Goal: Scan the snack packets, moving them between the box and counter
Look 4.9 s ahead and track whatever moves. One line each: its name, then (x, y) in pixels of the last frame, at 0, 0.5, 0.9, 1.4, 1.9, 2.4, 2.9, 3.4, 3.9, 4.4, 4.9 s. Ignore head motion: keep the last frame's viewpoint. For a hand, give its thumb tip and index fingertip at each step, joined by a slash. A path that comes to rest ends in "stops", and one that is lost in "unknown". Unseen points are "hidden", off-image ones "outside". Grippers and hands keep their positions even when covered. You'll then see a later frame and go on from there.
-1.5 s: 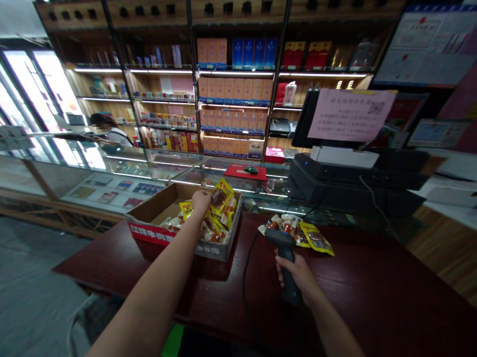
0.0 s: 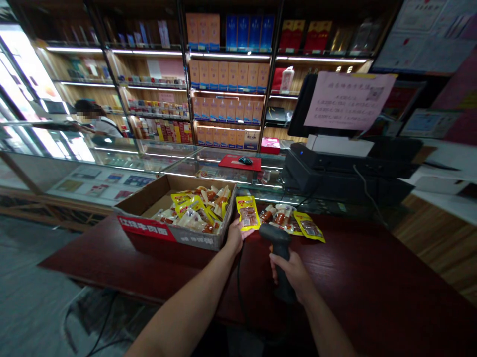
black handheld barcode scanner: (280, 252) (336, 258) (365, 271) (315, 254) (288, 248) (288, 250) (294, 250) (287, 261) (288, 260) (336, 257) (356, 260)
yellow snack packet: (248, 213) (281, 213) (290, 216) (300, 219) (300, 219) (300, 219) (300, 219) (300, 219) (300, 219) (300, 219) hidden
yellow snack packet: hidden (188, 203) (188, 203) (188, 203) (192, 204) (208, 189) (263, 221) (253, 227) (254, 227) (284, 219) (293, 218)
left hand: (244, 221)/(246, 217) (277, 219)/(278, 217) unknown
right hand: (269, 253)/(271, 250) (321, 254)/(321, 252) (347, 264)/(347, 263) (303, 252)/(303, 249) (276, 248)/(278, 246) (276, 249)/(279, 246) (282, 248)/(284, 246) (277, 265)/(281, 263) (278, 266)/(281, 263) (322, 254)/(324, 253) (339, 255)/(340, 254)

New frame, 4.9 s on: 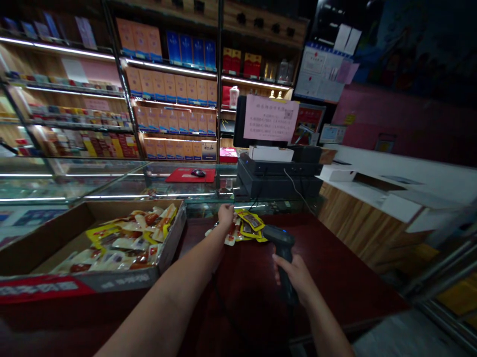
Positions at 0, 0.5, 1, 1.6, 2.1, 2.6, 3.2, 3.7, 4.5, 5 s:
black handheld barcode scanner: (283, 254) (247, 258) (227, 260) (227, 261) (229, 267) (227, 267) (262, 255) (284, 256) (230, 259) (225, 260)
yellow snack packet: (109, 236) (109, 236) (110, 234) (102, 203) (198, 232) (199, 233) (229, 226) (254, 222) stops
white and orange snack packet: hidden hidden hidden hidden hidden hidden hidden hidden (156, 213) (142, 214)
right hand: (270, 253)/(274, 252) (236, 261)/(240, 258) (215, 264)/(220, 260) (215, 264)/(221, 260) (218, 273)/(222, 267) (215, 273)/(219, 270) (250, 257)/(254, 254) (272, 256)/(275, 255) (218, 262)/(223, 260) (213, 263)/(218, 260)

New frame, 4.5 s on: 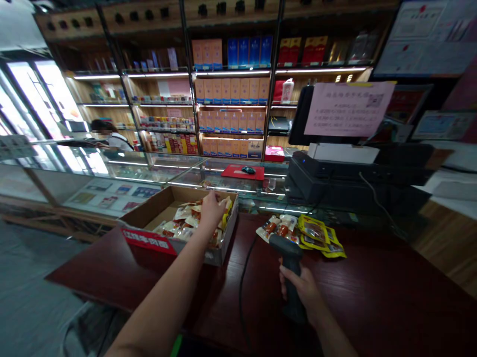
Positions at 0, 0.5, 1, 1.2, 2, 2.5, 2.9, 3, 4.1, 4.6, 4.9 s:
black handheld barcode scanner: (291, 264) (285, 263) (292, 263) (300, 262) (309, 264) (353, 270) (377, 279) (371, 278) (296, 263) (293, 259) (286, 257)
white and orange snack packet: (218, 201) (207, 200) (235, 202) (253, 217) (256, 226) (288, 222) (293, 223) stops
white and orange snack packet: hidden hidden hidden hidden hidden hidden hidden hidden (207, 212) (234, 216) (236, 218)
left hand: (226, 201)/(222, 200) (200, 199)/(201, 202) (217, 207)/(215, 212) (239, 220)/(237, 226) (244, 226)/(242, 232) (285, 226)/(282, 220) (299, 236)/(304, 235) (298, 235)/(306, 239) (206, 211)/(206, 212) (222, 218)/(216, 218) (223, 218)/(218, 219)
right hand: (279, 263)/(281, 261) (273, 262)/(276, 260) (280, 262)/(282, 259) (286, 263)/(288, 259) (294, 263)/(297, 262) (336, 265)/(337, 264) (358, 272)/(359, 273) (352, 271)/(353, 273) (282, 263)/(287, 260) (279, 260)/(283, 255) (272, 258)/(276, 254)

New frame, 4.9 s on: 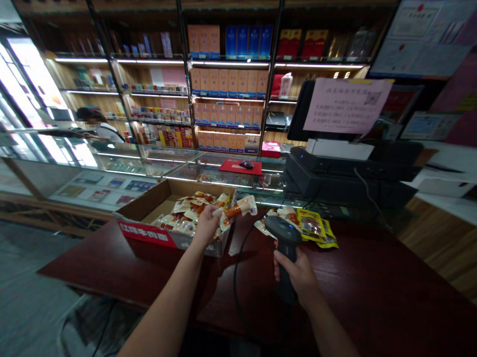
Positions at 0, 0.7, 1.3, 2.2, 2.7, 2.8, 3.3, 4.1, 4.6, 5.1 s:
black handheld barcode scanner: (286, 247) (310, 253) (375, 272) (291, 249) (286, 252) (284, 252) (274, 247) (282, 262) (330, 263) (374, 273)
white and orange snack packet: (237, 210) (253, 214) (304, 218) (302, 221) (302, 221) (302, 221) (302, 221) (302, 221) (302, 221) hidden
yellow snack packet: (224, 203) (224, 203) (224, 203) (223, 203) (222, 196) (223, 196) (245, 203) (253, 217) (278, 219) (319, 221)
left hand: (224, 211)/(218, 212) (244, 214)/(238, 215) (307, 218)/(302, 219) (225, 207)/(221, 205) (218, 203)/(213, 205) (217, 203)/(211, 204) (243, 216)/(234, 219) (252, 228)/(245, 231) (275, 229)/(265, 230) (310, 221)/(305, 220)
right hand: (273, 248)/(276, 245) (297, 252)/(299, 249) (357, 266)/(355, 264) (279, 250)/(281, 247) (274, 254)/(276, 251) (272, 254)/(274, 250) (261, 252)/(263, 249) (270, 266)/(273, 262) (316, 262)/(317, 259) (357, 269)/(354, 265)

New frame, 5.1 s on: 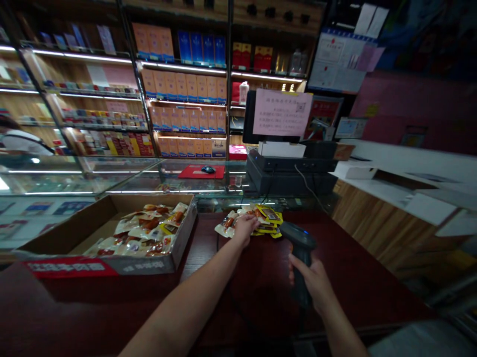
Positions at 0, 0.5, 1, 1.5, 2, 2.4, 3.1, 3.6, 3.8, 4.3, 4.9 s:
black handheld barcode scanner: (300, 252) (265, 250) (232, 250) (233, 254) (231, 257) (235, 252) (240, 253) (242, 252) (250, 248) (280, 246) (284, 246)
white and orange snack packet: hidden hidden (175, 216) (175, 216) (174, 211) (197, 221) (204, 239) (205, 239) (207, 239) (232, 221) (247, 221)
left hand: (260, 217)/(257, 217) (224, 218)/(221, 218) (172, 221)/(166, 222) (174, 223)/(171, 221) (165, 212)/(168, 215) (184, 224)/(187, 225) (197, 240)/(197, 243) (198, 239)/(197, 243) (202, 238)/(201, 243) (224, 219)/(225, 219) (241, 226)/(241, 227)
right hand: (287, 252)/(290, 249) (252, 253)/(257, 251) (220, 255)/(226, 251) (220, 259)/(226, 255) (218, 261)/(224, 257) (222, 257)/(229, 252) (227, 258)/(233, 253) (229, 257)/(235, 253) (238, 252)/(243, 248) (267, 247)/(272, 245) (271, 248)/(274, 245)

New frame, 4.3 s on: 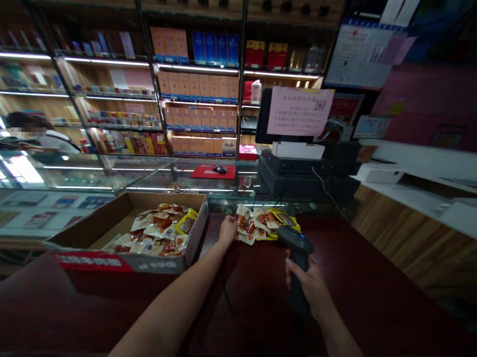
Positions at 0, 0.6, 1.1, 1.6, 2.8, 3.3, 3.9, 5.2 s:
black handheld barcode scanner: (298, 256) (302, 256) (284, 257) (253, 255) (242, 263) (241, 266) (293, 257) (245, 258)
white and orange snack packet: (244, 224) (260, 225) (251, 226) (246, 224) stops
yellow snack packet: (187, 221) (187, 221) (187, 221) (187, 221) (218, 223) (217, 226) (253, 215) (271, 218)
left hand: (235, 222)/(236, 221) (253, 229)/(252, 231) (242, 229)/(243, 232) (186, 214)/(183, 213) (214, 234)/(215, 228) (213, 234)/(214, 226) (247, 226)/(248, 220) (171, 227)/(168, 225)
right hand: (284, 256)/(288, 253) (289, 257)/(291, 254) (271, 260)/(274, 257) (241, 259)/(246, 254) (229, 268)/(235, 262) (228, 271)/(234, 266) (279, 258)/(283, 255) (232, 263)/(238, 258)

